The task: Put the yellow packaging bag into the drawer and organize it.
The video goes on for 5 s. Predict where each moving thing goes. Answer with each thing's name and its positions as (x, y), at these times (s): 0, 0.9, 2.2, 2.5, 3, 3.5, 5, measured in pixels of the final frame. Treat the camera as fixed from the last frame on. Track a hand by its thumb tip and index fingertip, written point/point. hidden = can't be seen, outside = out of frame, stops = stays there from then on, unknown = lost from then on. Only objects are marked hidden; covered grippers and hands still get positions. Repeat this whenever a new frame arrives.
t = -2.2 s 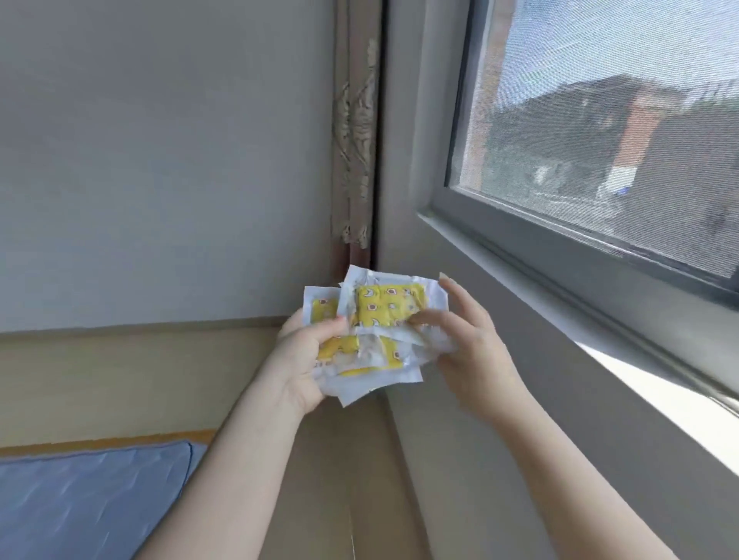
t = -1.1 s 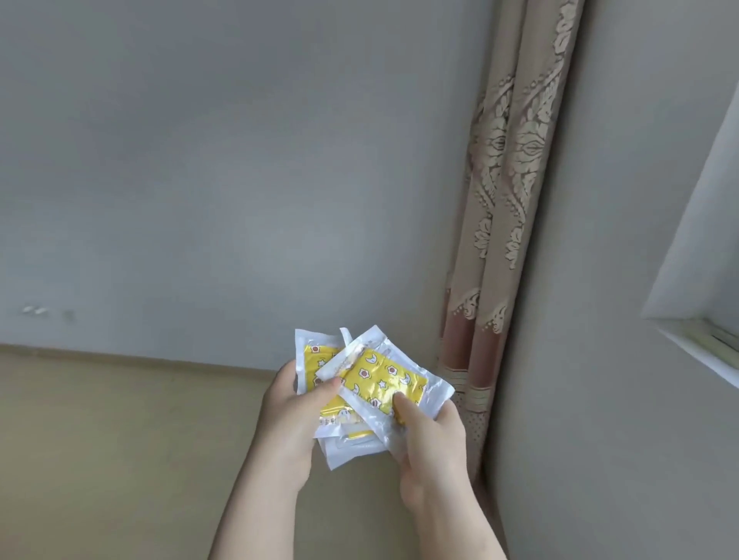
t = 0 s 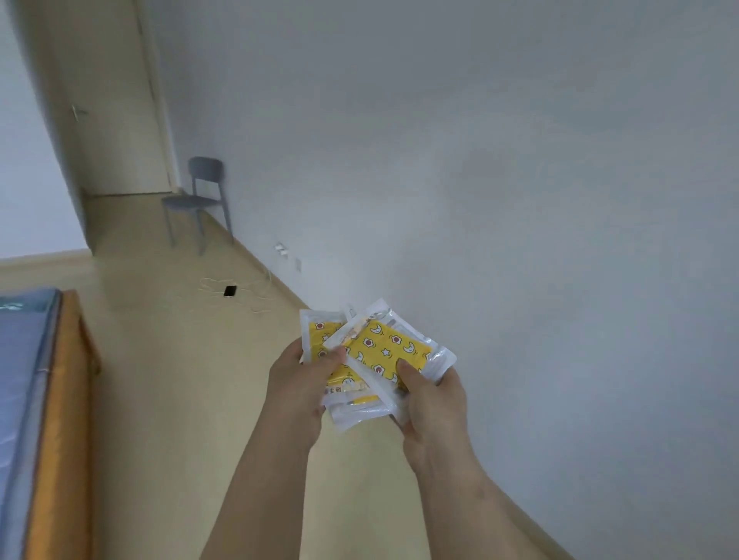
stack of yellow packets: (367, 360) (238, 214) (126, 156) (92, 152) (12, 134) outside outside
left hand: (344, 352)/(339, 335) (227, 212)/(222, 207) (118, 156)/(111, 155) (82, 151)/(77, 147) (7, 131)/outside outside outside
right hand: (395, 368)/(398, 351) (251, 216)/(253, 211) (137, 155)/(136, 152) (103, 153)/(99, 149) (18, 135)/(20, 137) outside outside

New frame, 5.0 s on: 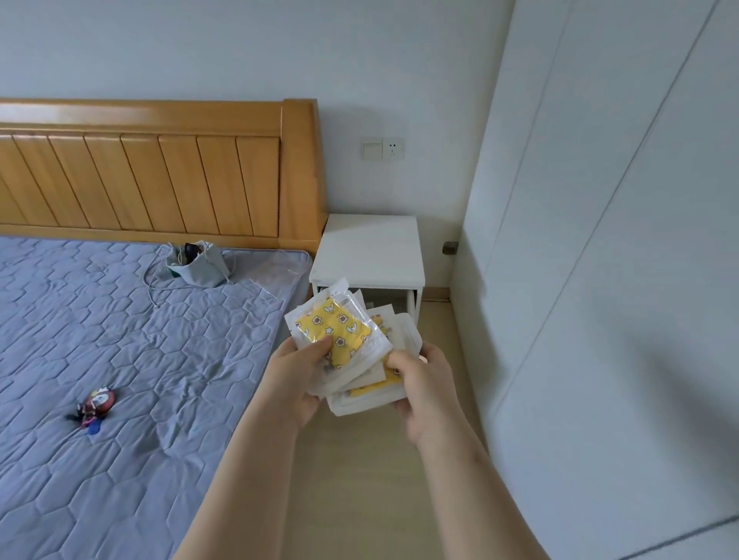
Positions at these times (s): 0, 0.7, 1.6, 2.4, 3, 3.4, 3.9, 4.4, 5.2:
stack of yellow packets: (352, 346) (363, 257) (369, 318) (347, 315) (350, 317) (362, 311) (382, 312) stops
left hand: (333, 338)/(336, 330) (351, 252)/(353, 248) (362, 310)/(362, 310) (341, 312)/(339, 309) (345, 313)/(342, 310) (361, 307)/(354, 307) (366, 309)/(370, 305) (380, 323)/(372, 305) (370, 321)/(368, 306)
right hand: (386, 358)/(392, 334) (392, 262)/(386, 257) (378, 316)/(373, 315) (376, 304)/(372, 303) (365, 311)/(382, 312) (387, 307)/(393, 309) (390, 313)/(393, 311) (381, 321)/(386, 307) (380, 324)/(382, 309)

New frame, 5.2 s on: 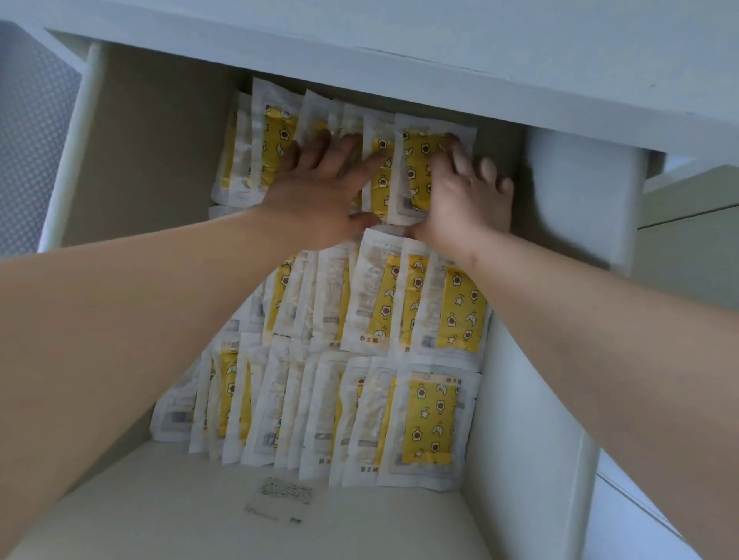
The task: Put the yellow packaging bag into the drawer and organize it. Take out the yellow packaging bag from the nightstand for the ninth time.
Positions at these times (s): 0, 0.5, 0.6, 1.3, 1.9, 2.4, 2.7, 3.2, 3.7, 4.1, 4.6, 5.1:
stack of yellow packets: (413, 171) (414, 165) (411, 165) (423, 182) (423, 182) (423, 182) (423, 182) hidden hidden hidden hidden hidden
left hand: (379, 210)/(382, 136) (371, 221)/(382, 142) (368, 212)/(379, 141) (347, 224)/(344, 142) unknown
right hand: (413, 217)/(431, 151) (405, 207)/(405, 149) (403, 207)/(402, 152) (400, 241)/(435, 197) unknown

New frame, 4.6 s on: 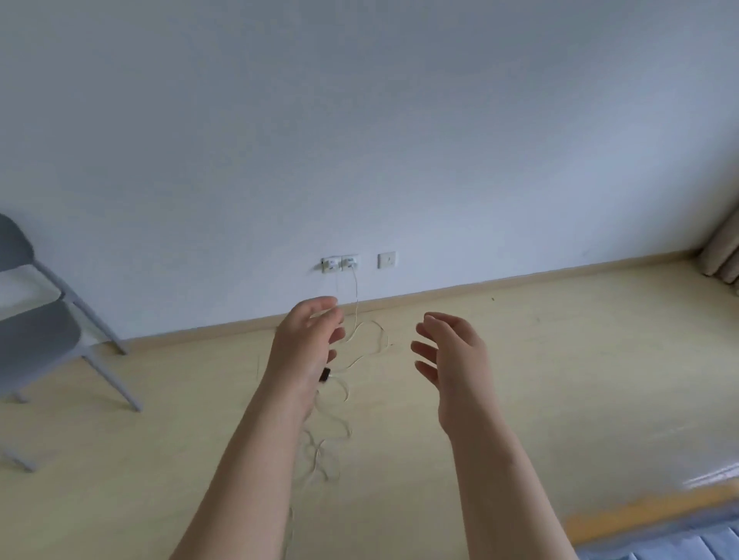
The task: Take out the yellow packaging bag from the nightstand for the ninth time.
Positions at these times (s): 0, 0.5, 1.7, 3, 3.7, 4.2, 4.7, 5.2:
left hand: (338, 304)/(345, 295) (431, 180)/(437, 175) outside outside outside outside unknown
right hand: (427, 316)/(423, 312) (468, 193)/(466, 189) outside outside outside outside unknown

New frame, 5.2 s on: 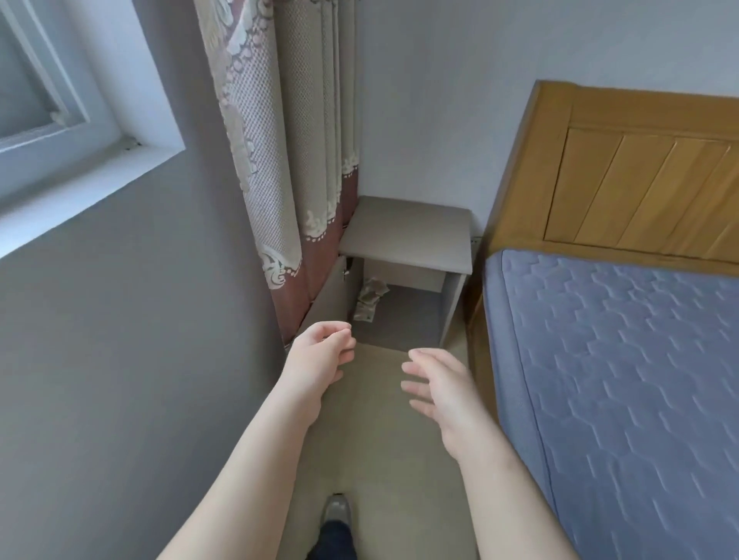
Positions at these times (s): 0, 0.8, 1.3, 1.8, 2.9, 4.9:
bunch of white and yellow packets: (369, 299) (369, 299) (369, 299) (369, 299) (376, 303) (383, 315)
single yellow packet: hidden hidden hidden hidden (383, 314) (389, 332)
left hand: (348, 328)/(356, 325) (384, 229)/(390, 225) (376, 297)/(376, 298) (370, 316)/(365, 306) (375, 326)/(367, 310) (381, 335)/(377, 317)
right hand: (410, 353)/(405, 354) (412, 230)/(412, 229) (397, 304)/(396, 301) (390, 311)/(389, 311) (378, 311)/(378, 303) unknown

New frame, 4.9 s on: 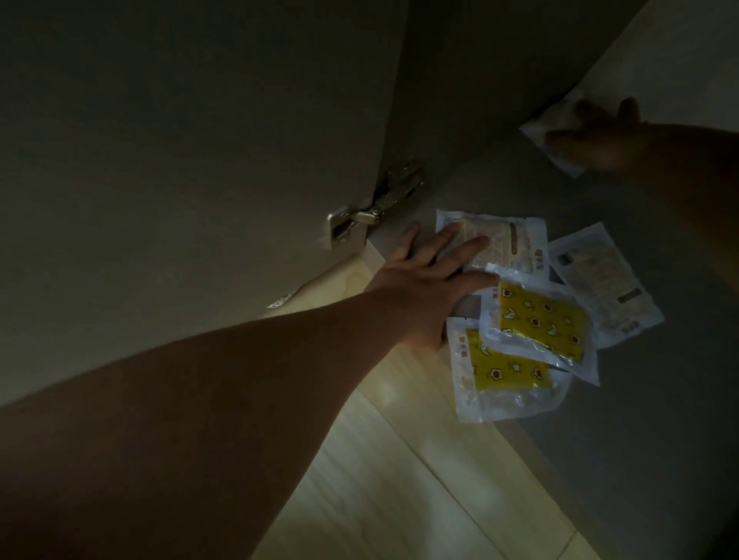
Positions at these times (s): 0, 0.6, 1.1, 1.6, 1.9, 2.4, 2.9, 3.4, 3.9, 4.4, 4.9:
bunch of white and yellow packets: (543, 289) (540, 286) (553, 288) (592, 311) (590, 333) (587, 367) (546, 336) (544, 339) (494, 329) (479, 355) (454, 341)
single yellow packet: (506, 372) (506, 372) (506, 372) (506, 372) (497, 388) (482, 399) (533, 444) outside stops
left hand: (463, 341)/(502, 265) (462, 334)/(500, 269) (441, 335)/(492, 274) (447, 342)/(484, 278) (459, 368)/(475, 283) (449, 371)/(494, 266) (480, 371)/(502, 258) (462, 344)/(494, 287) (450, 309)/(424, 301) (424, 318)/(419, 306) (439, 312)/(419, 296)

